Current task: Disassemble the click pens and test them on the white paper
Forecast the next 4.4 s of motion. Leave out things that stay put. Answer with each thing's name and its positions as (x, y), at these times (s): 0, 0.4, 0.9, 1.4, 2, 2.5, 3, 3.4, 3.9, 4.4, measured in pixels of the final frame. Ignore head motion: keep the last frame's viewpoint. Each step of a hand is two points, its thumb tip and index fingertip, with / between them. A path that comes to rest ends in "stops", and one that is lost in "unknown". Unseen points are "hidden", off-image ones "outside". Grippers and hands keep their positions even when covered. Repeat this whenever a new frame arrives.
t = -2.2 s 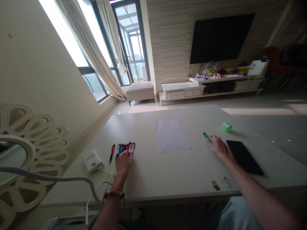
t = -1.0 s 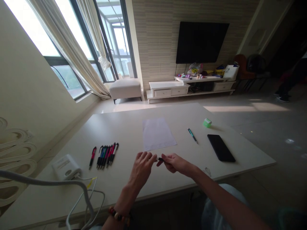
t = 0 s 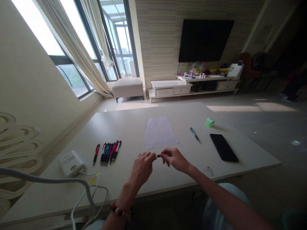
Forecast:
white and black click pen: (156, 157) (157, 155) (157, 155) (162, 156) (162, 157) (162, 157) (162, 158) (163, 160) (163, 162) (158, 162)
black pen grip with silver tip: hidden hidden hidden hidden hidden hidden (164, 143) (166, 139) (174, 144) (173, 150)
left hand: (154, 158)/(156, 161) (155, 157)/(157, 159) (156, 157)/(158, 159) (165, 154)/(167, 158) (165, 154)/(167, 155) (165, 153)/(166, 157) (165, 153)/(167, 153) (166, 154)/(168, 158) (165, 155)/(167, 159) (162, 154)/(164, 159)
right hand: (160, 155)/(161, 157) (161, 154)/(161, 155) (162, 152)/(163, 152) (164, 148)/(163, 144) (164, 147)/(162, 140) (164, 148)/(161, 140) (165, 146)/(164, 139) (167, 143)/(166, 137) (172, 147)/(171, 143) (174, 150)/(174, 146)

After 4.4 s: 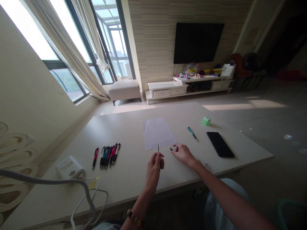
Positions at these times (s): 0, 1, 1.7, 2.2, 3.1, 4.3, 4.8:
white and black click pen: (158, 162) (155, 161) (162, 162) (161, 162) (159, 165) (161, 152) (164, 154)
thin pen ink refill: (158, 149) (155, 149) (162, 152) (162, 150) (170, 146) (171, 151) (172, 153)
left hand: (161, 153)/(163, 158) (158, 153)/(161, 158) (164, 155)/(166, 161) (164, 155)/(166, 160) (161, 155)/(161, 155) (165, 148)/(161, 144) (172, 208)/(174, 213)
right hand: (173, 150)/(173, 145) (173, 150)/(174, 150) (164, 146)/(163, 148) (170, 150)/(171, 151) (168, 142)/(168, 146) (173, 157)/(174, 157) (181, 214)/(176, 218)

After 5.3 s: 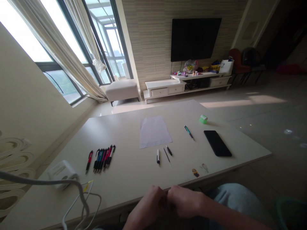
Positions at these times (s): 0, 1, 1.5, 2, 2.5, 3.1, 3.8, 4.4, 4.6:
white and black click pen: (158, 157) (150, 157) (152, 161) (152, 162) (153, 161) (147, 159) (150, 160) (154, 161) (154, 161)
thin pen ink refill: (167, 155) (164, 153) (159, 142) (154, 152) (155, 153) (149, 148) (153, 149) (156, 151) (157, 151)
left hand: (162, 203)/(165, 208) (151, 160)/(151, 162) (153, 163)/(154, 161) (154, 161)/(156, 158) (156, 155)/(159, 161) (150, 154)/(153, 159) (153, 155)/(156, 160) (156, 157)/(159, 162) (156, 156)/(159, 162)
right hand: (176, 212)/(170, 218) (167, 160)/(166, 159) (157, 146)/(156, 148) (156, 148)/(156, 151) (158, 150)/(157, 151) (169, 153)/(164, 147) (164, 150)/(164, 150) (161, 143)/(159, 142) (161, 143)/(159, 141)

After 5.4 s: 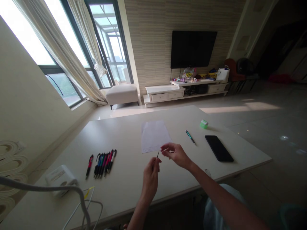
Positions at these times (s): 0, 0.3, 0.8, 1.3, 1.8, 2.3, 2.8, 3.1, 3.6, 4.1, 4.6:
black pen grip with silver tip: (170, 153) (170, 152) (165, 147) (162, 154) hidden hidden hidden hidden hidden hidden hidden
left hand: (158, 160)/(161, 165) (158, 160)/(161, 165) (160, 161)/(163, 166) (161, 161)/(163, 165) (162, 165)/(163, 164) (161, 165)/(162, 165) (160, 166)/(161, 165) (160, 166)/(161, 164) (159, 166)/(160, 163) (160, 166)/(162, 165) (154, 160)/(156, 160)
right hand: (162, 152)/(162, 151) (168, 154)/(170, 154) (168, 146)/(166, 147) (163, 153)/(163, 153) (161, 158)/(166, 163) (167, 154)/(171, 162) (164, 156)/(169, 165) (165, 155)/(170, 165) (164, 155)/(169, 165) (163, 156)/(169, 166) (162, 156)/(162, 161)

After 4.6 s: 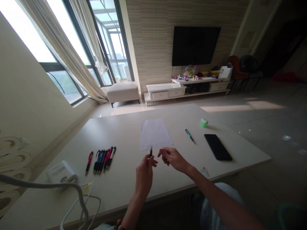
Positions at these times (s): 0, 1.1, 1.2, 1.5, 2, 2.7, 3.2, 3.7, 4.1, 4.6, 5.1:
white and black click pen: (150, 158) (178, 140) (178, 141) (177, 141) (169, 139) (153, 140) (152, 141) (160, 135) (186, 133) (187, 133) (189, 135)
left hand: (152, 157)/(154, 158) (152, 158)/(147, 150) (153, 160)/(148, 151) unknown
right hand: (160, 154)/(160, 159) (183, 129)/(184, 137) (183, 129)/(184, 137) (183, 129)/(183, 137) (170, 131)/(165, 135) (149, 142)/(148, 145) (149, 143)/(148, 146) (160, 140)/(160, 132) (186, 141)/(182, 133) (188, 137)/(187, 133) (185, 135)/(185, 135)

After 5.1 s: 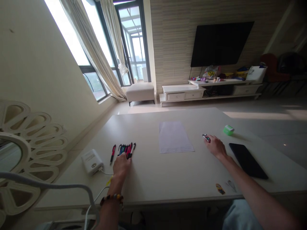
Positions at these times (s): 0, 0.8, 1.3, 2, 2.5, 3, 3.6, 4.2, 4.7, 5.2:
white and black click pen: (132, 150) (164, 145) (173, 157) (172, 157) (172, 156) (178, 159) (179, 160) (180, 163) (177, 166) (178, 167)
black pen grip with silver tip: hidden hidden hidden hidden hidden hidden hidden (187, 146) (190, 153) (193, 162)
left hand: (130, 157)/(128, 158) (166, 151)/(166, 153) (173, 157)/(178, 154) (166, 159)/(171, 162) (164, 161)/(171, 162) (178, 158)/(181, 159) (183, 157)/(184, 162) (183, 158)/(186, 163) (180, 160)/(182, 165) (181, 160)/(183, 167)
right hand: (205, 139)/(205, 139) (177, 152)/(173, 157) (181, 154)/(178, 161) (179, 157)/(178, 161) (179, 155)/(178, 155) (183, 150)/(182, 144) (182, 148)/(179, 144) (186, 144)/(184, 140) (186, 155)/(185, 149) (184, 153)/(182, 154)

